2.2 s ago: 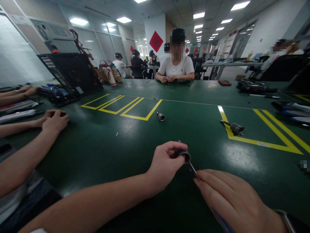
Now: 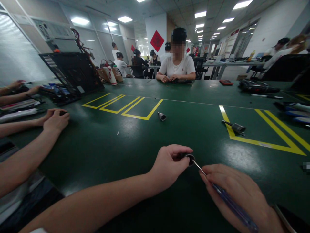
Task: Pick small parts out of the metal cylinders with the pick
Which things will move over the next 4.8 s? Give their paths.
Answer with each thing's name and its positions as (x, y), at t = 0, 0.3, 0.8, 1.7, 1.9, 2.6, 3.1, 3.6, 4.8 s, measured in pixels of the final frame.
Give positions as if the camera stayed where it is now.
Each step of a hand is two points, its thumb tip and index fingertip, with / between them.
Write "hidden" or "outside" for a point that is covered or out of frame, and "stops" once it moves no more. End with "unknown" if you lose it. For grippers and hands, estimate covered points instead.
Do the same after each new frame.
purple-handled metal pick: (222, 193) (220, 195) (217, 196) (217, 196) (216, 197) (230, 165) (226, 158) (235, 186) (223, 199)
hollow metal cylinder with shaft: (189, 160) (188, 161) (188, 160) (187, 158) (186, 158) (186, 151) (188, 151) (192, 157) (191, 161)
left hand: (191, 160)/(195, 151) (189, 159)/(195, 153) (189, 158)/(194, 151) (189, 157)/(193, 149) (188, 157)/(193, 150) (189, 158)/(188, 145) (190, 157)/(187, 142) (193, 159)/(194, 149) (191, 160)/(195, 152)
right hand: (211, 187)/(203, 178) (211, 187)/(202, 180) (212, 190)/(199, 183) (212, 191)/(199, 183) (211, 191)/(199, 184) (213, 168)/(220, 178) (210, 159)/(217, 164) (212, 174)/(208, 173) (215, 187)/(203, 184)

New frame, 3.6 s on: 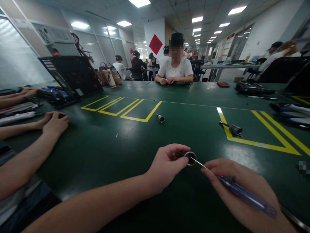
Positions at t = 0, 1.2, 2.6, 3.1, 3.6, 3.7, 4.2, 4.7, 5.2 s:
purple-handled metal pick: (232, 186) (220, 199) (217, 200) (218, 163) (242, 139) (250, 135) (250, 136) (246, 138) (245, 138)
hollow metal cylinder with shaft: (190, 158) (189, 162) (186, 163) (183, 150) (208, 128) (213, 126) (217, 127) (195, 146) hidden
left hand: (191, 160)/(192, 150) (189, 161)/(193, 153) (188, 161)/(192, 155) (183, 153)/(187, 145) (209, 129)/(210, 125) (214, 128)/(214, 124) (217, 128)/(217, 125) (196, 150)/(195, 144) (163, 144)/(164, 143)
right hand: (210, 174)/(206, 173) (212, 187)/(201, 185) (212, 190)/(201, 192) (206, 157)/(204, 155) (228, 133)/(224, 132) (236, 130)/(234, 129) (238, 133)/(238, 129) (236, 136)/(237, 128) (236, 137)/(236, 131)

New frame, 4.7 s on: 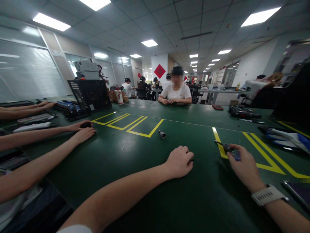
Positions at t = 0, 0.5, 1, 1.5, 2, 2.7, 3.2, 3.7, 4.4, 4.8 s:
purple-handled metal pick: (236, 155) (235, 155) (233, 155) (232, 156) (230, 157) (217, 171) (216, 195) (214, 193) (213, 190) (211, 189)
hollow metal cylinder with shaft: (192, 159) hidden hidden hidden (159, 142) stops
hollow metal cylinder with shaft: (162, 135) (162, 135) (162, 135) (174, 145) (193, 161) (186, 178) (181, 172) (179, 169) stops
left hand: (193, 163)/(193, 158) (166, 157)/(166, 156) (158, 140)/(156, 133) (164, 138)/(166, 136) (192, 172)/(197, 166) (197, 200)/(188, 179) (188, 177)/(185, 175) (188, 174)/(184, 173) stops
right hand: (228, 152)/(229, 146) (228, 154)/(228, 148) (226, 155)/(226, 149) (225, 155)/(225, 149) (223, 157)/(222, 151) (220, 162)/(209, 167) (200, 184)/(199, 189) (200, 183)/(196, 187) (200, 181)/(199, 186) (201, 182)/(200, 186)

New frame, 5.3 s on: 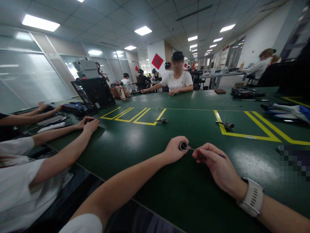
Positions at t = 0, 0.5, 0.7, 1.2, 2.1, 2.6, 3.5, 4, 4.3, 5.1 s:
purple-handled metal pick: (208, 153) (204, 150) (206, 150) (210, 155) (210, 160) (210, 158) (206, 153) (196, 137) (197, 131) (199, 134)
hollow metal cylinder with shaft: (183, 146) (183, 147) (183, 147) (184, 148) (186, 150) (185, 149) (184, 147) (182, 133) (184, 130) (184, 133)
left hand: (190, 148)/(187, 148) (189, 149)/(186, 149) (189, 150)/(186, 150) (190, 151)/(188, 151) (190, 152)/(189, 152) (190, 151)/(188, 150) (187, 149)/(186, 149) (188, 137)/(183, 133) (190, 135)/(185, 130) (190, 136)/(186, 134)
right hand: (200, 148)/(199, 152) (198, 147)/(195, 150) (200, 146)/(198, 149) (198, 150)/(195, 154) (198, 156)/(197, 162) (198, 152)/(196, 158) (197, 150)/(195, 153) (197, 135)/(193, 138) (198, 124)/(196, 131) (199, 126)/(195, 132)

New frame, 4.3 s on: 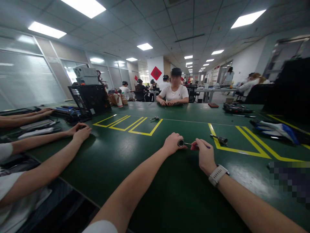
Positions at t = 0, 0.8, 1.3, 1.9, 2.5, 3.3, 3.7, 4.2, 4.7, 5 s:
purple-handled metal pick: (194, 145) (196, 149) (190, 147) (189, 148) (193, 149) (195, 152) (195, 152) (197, 152) (199, 152) (200, 152)
right hand: (195, 138)/(193, 145) (195, 140)/(192, 146) (191, 142)/(188, 149) (192, 142)/(188, 148) (190, 143)/(187, 151) (188, 145)/(187, 153) (188, 145)/(187, 154) (190, 145)/(189, 153) (191, 145)/(190, 155) (192, 145)/(192, 155)

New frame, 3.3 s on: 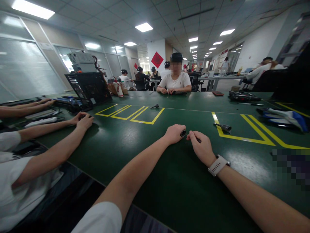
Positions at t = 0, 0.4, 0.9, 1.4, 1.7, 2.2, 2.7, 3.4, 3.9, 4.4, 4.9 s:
purple-handled metal pick: (197, 138) (197, 139) (198, 139) (201, 139) (202, 139) (204, 139) (197, 139) (198, 136) (196, 135) (197, 135) (199, 136)
right hand: (190, 132)/(188, 140) (190, 133)/(189, 141) (192, 132)/(190, 140) (193, 132)/(192, 141) (194, 133)/(193, 142) (197, 131)/(196, 141) (189, 133)/(189, 141) (193, 130)/(190, 138) (197, 128)/(195, 134) (197, 128)/(195, 133) (200, 129)/(198, 135)

